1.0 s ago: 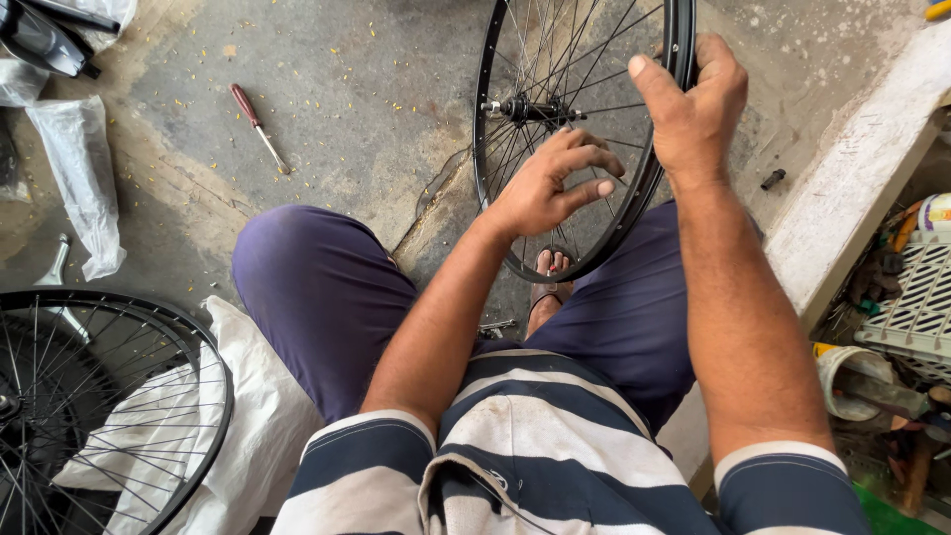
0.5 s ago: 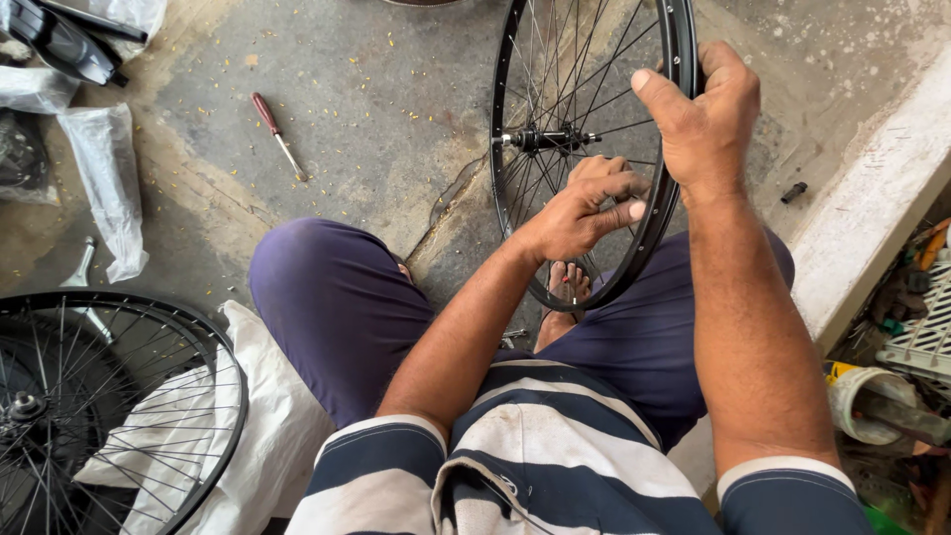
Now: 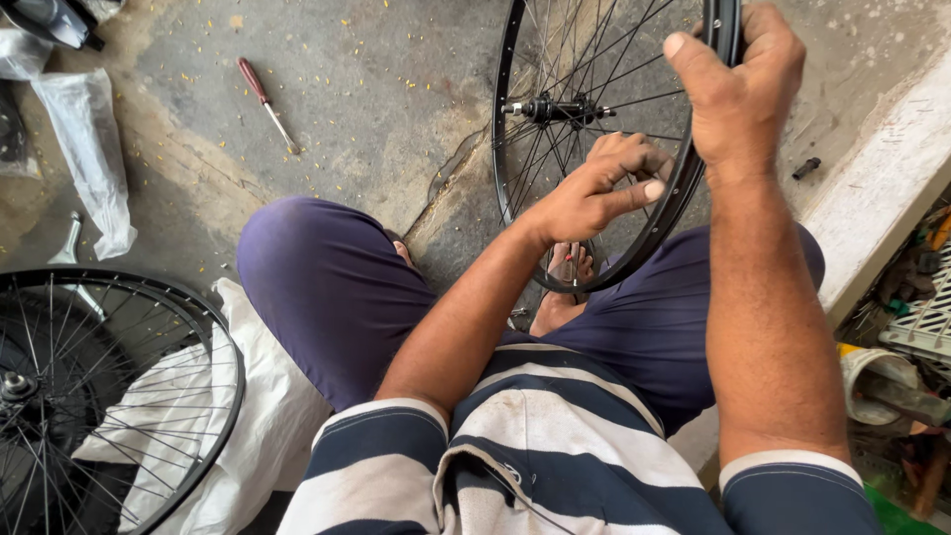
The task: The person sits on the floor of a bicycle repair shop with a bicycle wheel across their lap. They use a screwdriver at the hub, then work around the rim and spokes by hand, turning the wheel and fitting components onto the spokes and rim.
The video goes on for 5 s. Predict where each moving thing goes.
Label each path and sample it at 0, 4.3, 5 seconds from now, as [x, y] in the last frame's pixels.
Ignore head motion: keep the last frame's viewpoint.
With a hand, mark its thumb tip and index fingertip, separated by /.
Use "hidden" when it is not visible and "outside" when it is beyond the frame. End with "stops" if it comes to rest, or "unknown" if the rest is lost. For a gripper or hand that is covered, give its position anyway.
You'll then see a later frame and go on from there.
black spoked bicycle wheel: [597, 107] [611, 94] [625, 78]
left hand: [664, 186]/[663, 182] [626, 181]/[629, 177] [646, 158]/[634, 144]
right hand: [680, 48]/[700, 49] [742, 16]/[741, 8] [710, 195]/[704, 195]

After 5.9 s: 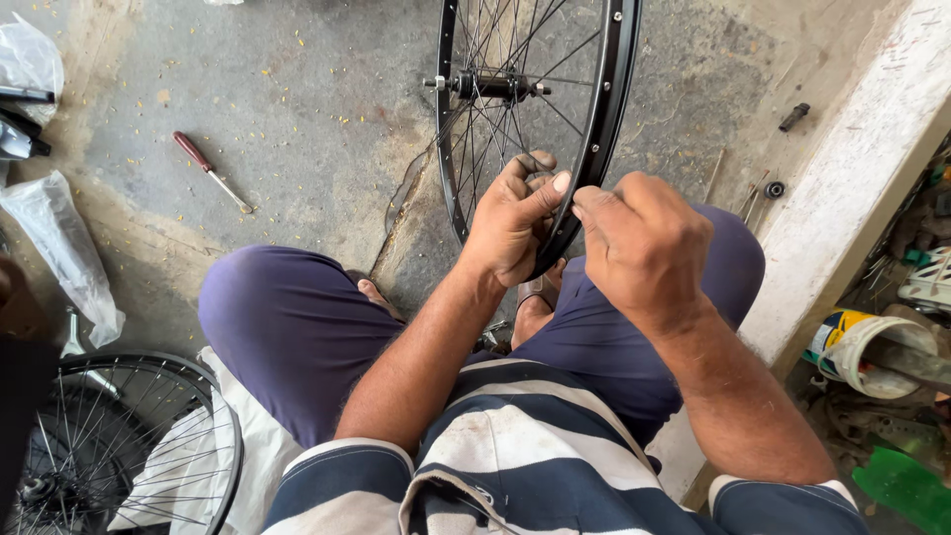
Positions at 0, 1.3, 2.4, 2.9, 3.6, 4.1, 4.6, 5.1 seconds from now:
black spoked bicycle wheel: [523, 86] [490, 86] [482, 100] [484, 98] [490, 95] [497, 103] [498, 127] [499, 129]
left hand: [561, 178]/[552, 160] [546, 176]/[540, 143] [540, 170]/[537, 142] [538, 175]/[538, 145] [516, 172]/[506, 163] [541, 193]/[546, 174] [549, 190]/[555, 170] [543, 191]/[547, 172]
right hand: [577, 207]/[581, 192] [529, 59]/[576, 39] [519, 56]/[565, 38] [521, 62]/[562, 25] [517, 56]/[558, 11] [643, 96]/[652, 99] [605, 248]/[604, 237] [587, 259]/[579, 252]

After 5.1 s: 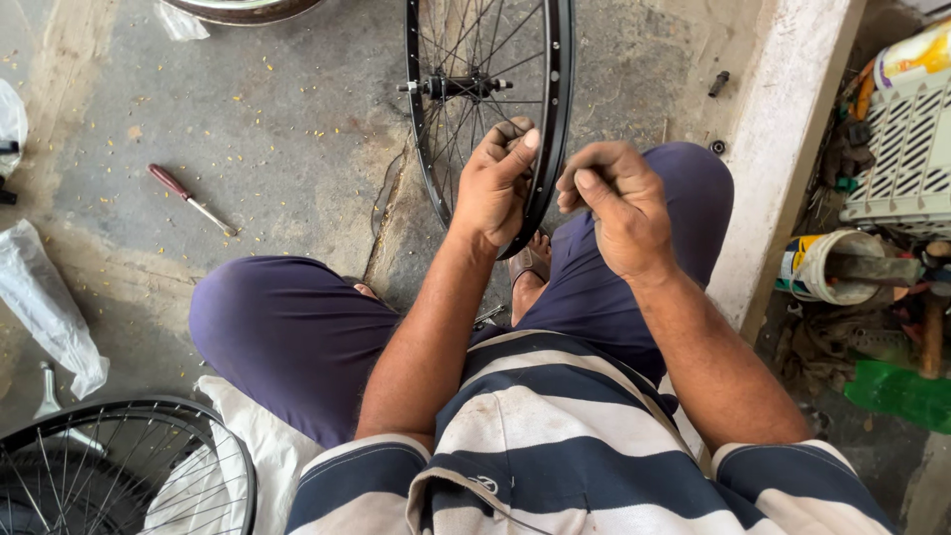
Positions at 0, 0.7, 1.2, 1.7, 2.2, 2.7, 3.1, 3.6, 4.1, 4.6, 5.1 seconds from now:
black spoked bicycle wheel: [481, 86] [482, 87] [475, 84] [489, 77] [491, 68] [492, 65] [481, 79] [468, 91] stops
bunch of small metal spoke nipples: hidden hidden hidden [673, 203] [673, 203] [673, 203] [673, 203] [673, 203] [649, 237] [654, 239] [660, 242]
left hand: [529, 135]/[528, 122] [534, 133]/[532, 121] [506, 144]/[507, 123] [469, 145]/[455, 123] [469, 148]/[463, 131] [465, 148]/[464, 133] [455, 151]/[456, 138] [442, 152]/[447, 138] [440, 151]/[445, 137] [442, 150]/[448, 136] [450, 149]/[453, 136]
right hand: [583, 175]/[574, 169] [553, 152]/[556, 143] [594, 151]/[624, 128] [640, 266]/[662, 256] [571, 253]/[623, 217] [583, 265]/[573, 240] [596, 269]/[592, 265] [641, 261]/[648, 255] [603, 263]/[606, 261] [596, 257]/[606, 258] [607, 252]/[607, 255]

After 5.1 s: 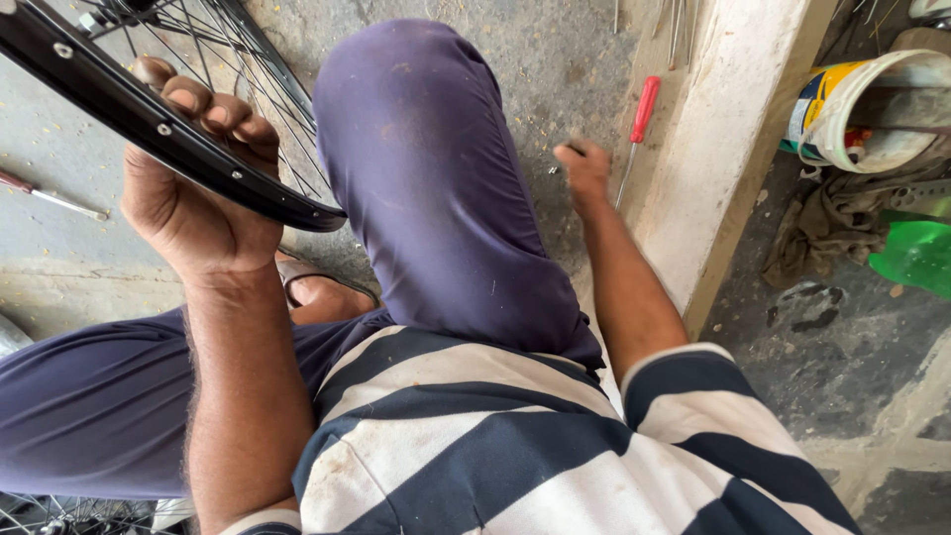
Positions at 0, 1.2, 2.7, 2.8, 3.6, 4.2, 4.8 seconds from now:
black spoked bicycle wheel: [134, 33] [143, 30] outside [132, 27] outside outside outside
left hand: [148, 139]/[163, 103] [160, 138]/[168, 102] [335, 95]/[339, 69] [326, 85]/[339, 68] [242, 45]/[245, 42] [215, 30]/[212, 34] [177, 29]/[180, 38]
right hand: [550, 140]/[553, 142] [565, 153]/[564, 149] outside outside outside outside outside

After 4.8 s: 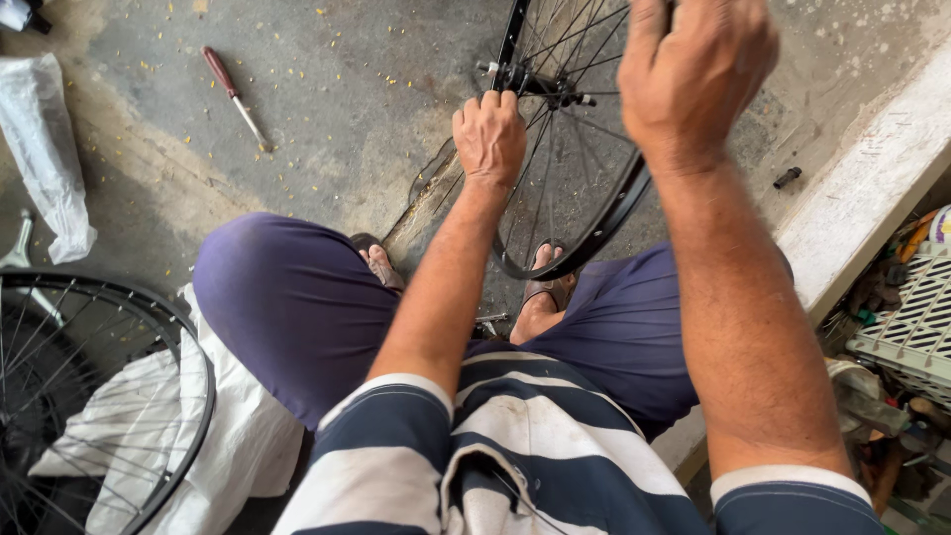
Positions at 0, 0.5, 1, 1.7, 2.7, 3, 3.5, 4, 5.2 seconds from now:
black spoked bicycle wheel: [572, 89] [583, 92] [588, 98] [592, 135] [589, 131] [587, 124] [572, 110] [563, 118] [565, 121]
left hand: [509, 102]/[505, 107] [570, 198]/[554, 193] [597, 204]/[599, 195] [623, 211]/[616, 205] [619, 207]/[613, 202] [618, 210]/[613, 196] [605, 194]/[602, 175] [608, 229]/[615, 212] [613, 217]/[613, 215]
right hand: outside/[665, 6] outside/[740, 1] [791, 19]/[772, 45] [673, 258]/[674, 248] [625, 238]/[655, 235] [674, 196]/[686, 197] [640, 83]/[669, 105] [622, 103]/[661, 111] [617, 107]/[655, 101]

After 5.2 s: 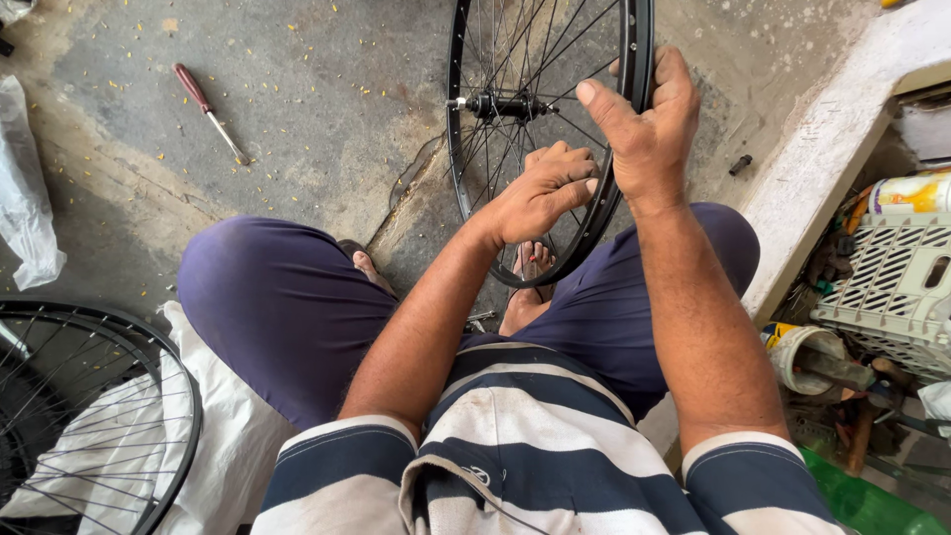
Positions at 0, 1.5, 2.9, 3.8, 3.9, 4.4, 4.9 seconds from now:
black spoked bicycle wheel: [541, 104] [543, 101] [547, 82] [549, 100] [546, 100] [549, 99] [555, 97]
bunch of small metal spoke nipples: hidden hidden hidden [622, 249] [620, 242] [613, 198] hidden
left hand: [591, 192]/[591, 192] [599, 191]/[605, 182] [581, 171]/[584, 176] [591, 167]/[592, 163] stops

